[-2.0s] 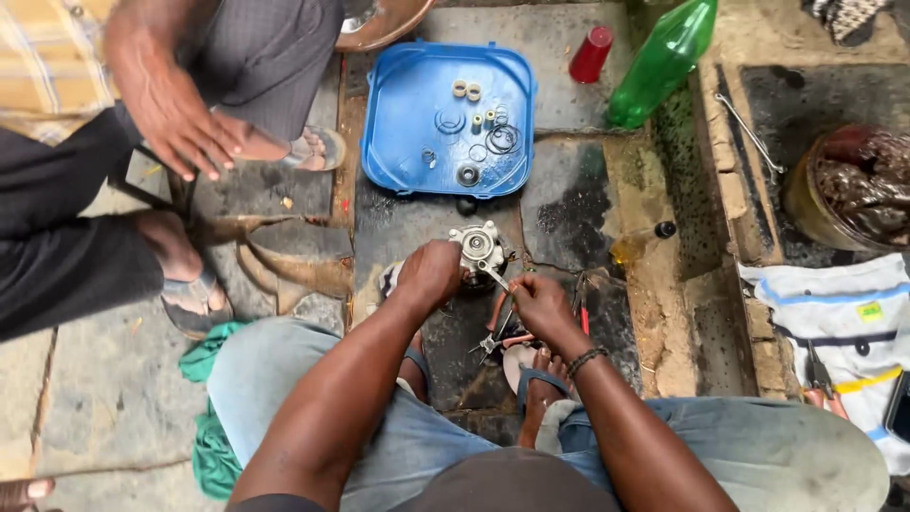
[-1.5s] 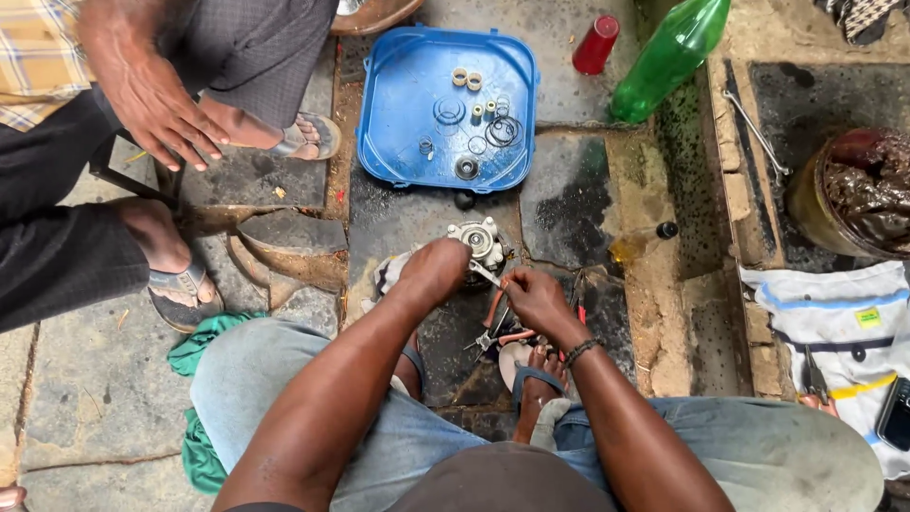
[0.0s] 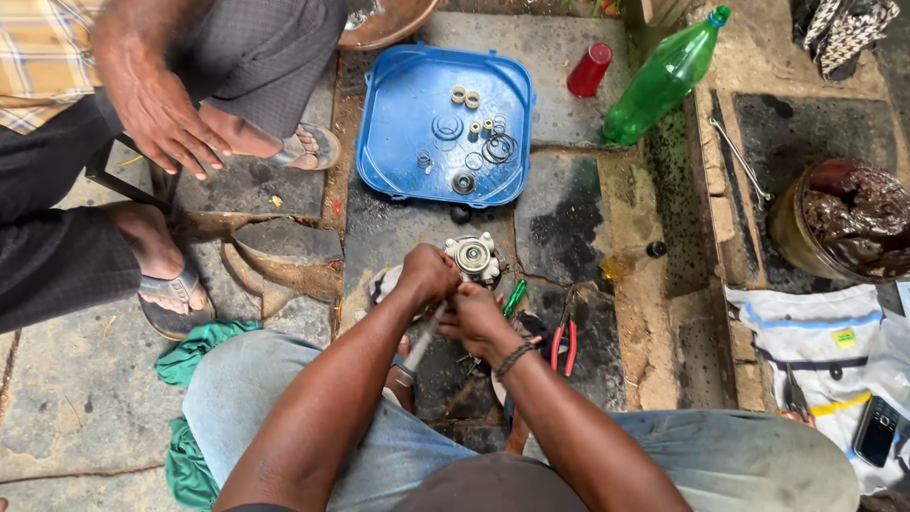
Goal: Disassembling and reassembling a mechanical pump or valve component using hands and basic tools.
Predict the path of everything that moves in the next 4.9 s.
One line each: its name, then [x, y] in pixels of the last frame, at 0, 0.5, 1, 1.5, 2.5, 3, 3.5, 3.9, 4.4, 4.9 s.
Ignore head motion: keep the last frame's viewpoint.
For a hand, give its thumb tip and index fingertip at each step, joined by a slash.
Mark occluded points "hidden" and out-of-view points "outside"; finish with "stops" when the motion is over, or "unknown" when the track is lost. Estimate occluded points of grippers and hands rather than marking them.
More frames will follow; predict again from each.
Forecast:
silver metal wrench: [425, 338] [459, 343] [478, 313] [484, 303] [479, 308] [476, 322] [462, 341] [442, 340] [464, 351] [485, 320]
right hand: [452, 296]/[446, 298] [461, 300]/[457, 301] [472, 299]/[465, 295] [477, 291]/[471, 285] [474, 303]/[466, 298] [471, 302]/[463, 302] [461, 300]/[460, 296] [459, 303]/[457, 296] [475, 302]/[469, 301] [480, 303]/[471, 299]

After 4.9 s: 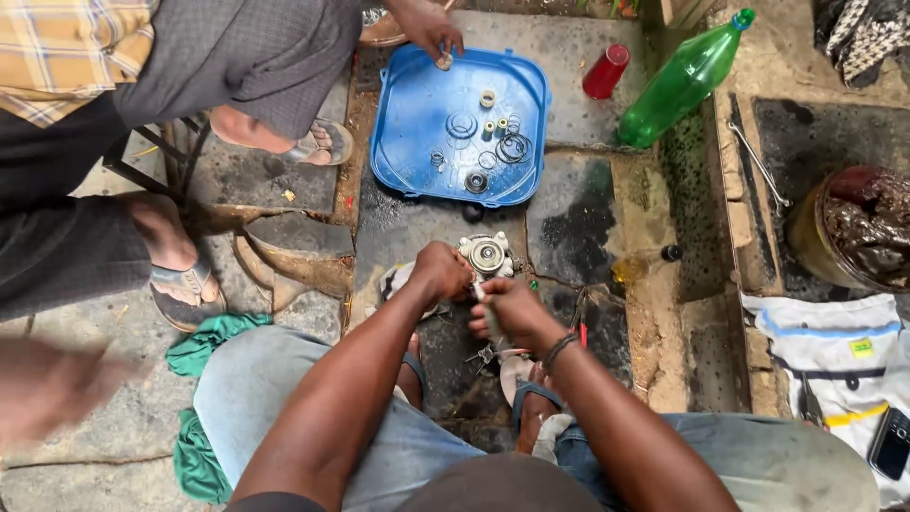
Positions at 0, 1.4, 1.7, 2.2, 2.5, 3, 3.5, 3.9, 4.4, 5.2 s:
silver metal wrench: [491, 316] [473, 343] [487, 319] [494, 300] [479, 339] [465, 336] [458, 333] [458, 329] [484, 329] [481, 331]

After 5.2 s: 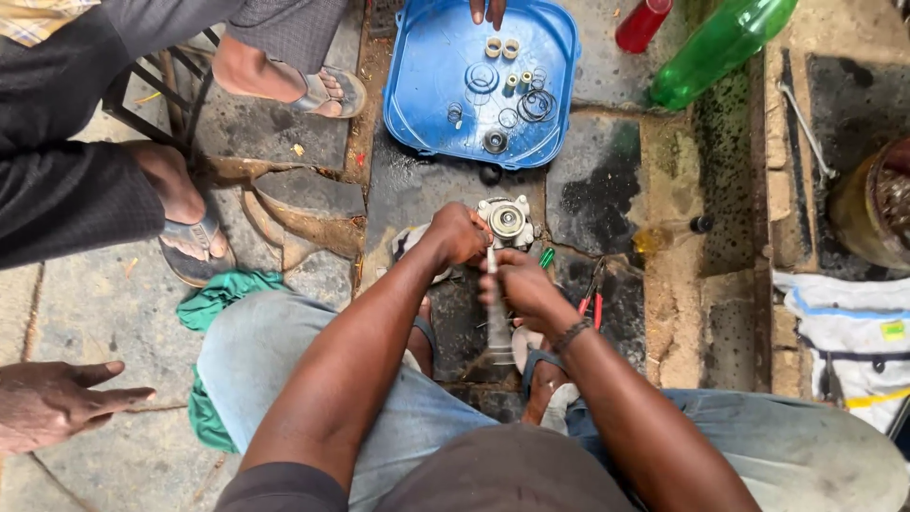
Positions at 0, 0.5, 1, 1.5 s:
silver metal wrench: [496, 304] [482, 302] [475, 299] [469, 296]

